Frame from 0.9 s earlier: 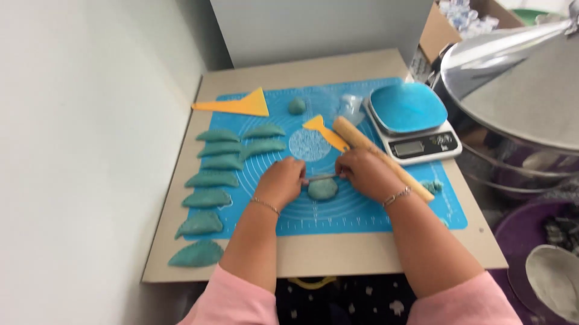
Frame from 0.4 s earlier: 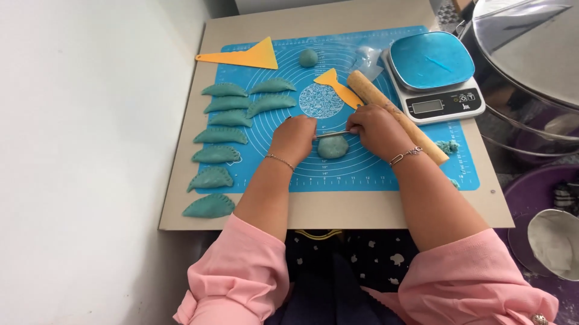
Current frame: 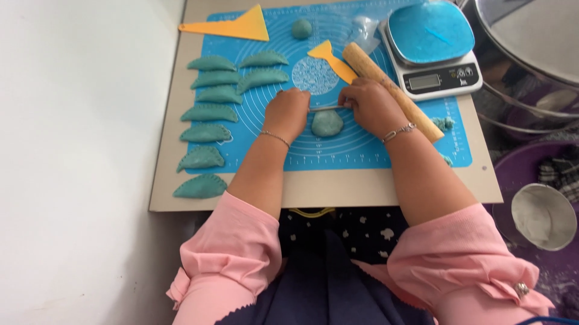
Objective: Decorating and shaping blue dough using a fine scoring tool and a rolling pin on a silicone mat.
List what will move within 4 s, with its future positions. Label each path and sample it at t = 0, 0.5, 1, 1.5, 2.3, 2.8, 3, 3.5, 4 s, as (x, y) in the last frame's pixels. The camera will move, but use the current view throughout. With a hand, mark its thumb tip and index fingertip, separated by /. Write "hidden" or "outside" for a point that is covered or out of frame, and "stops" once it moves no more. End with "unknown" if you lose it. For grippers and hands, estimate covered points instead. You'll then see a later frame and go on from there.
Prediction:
thin metal scoring rod: (327, 108) (327, 111) (327, 115) (327, 111) (326, 110) (327, 123) (328, 120) stops
left hand: (306, 109)/(305, 106) (307, 112)/(306, 115) (300, 117)/(306, 119) (301, 114)/(306, 114) (299, 114)/(305, 115) (304, 122)/(305, 128) (307, 121)/(306, 126) (308, 122)/(309, 124) (308, 118)/(310, 120)
right hand: (342, 100)/(343, 104) (343, 108)/(345, 108) (347, 114)/(346, 110) (348, 103)/(342, 108) (349, 107)/(344, 108) (345, 121)/(347, 118) (345, 116)/(347, 114) (353, 116)/(349, 117) (357, 108)/(348, 114)

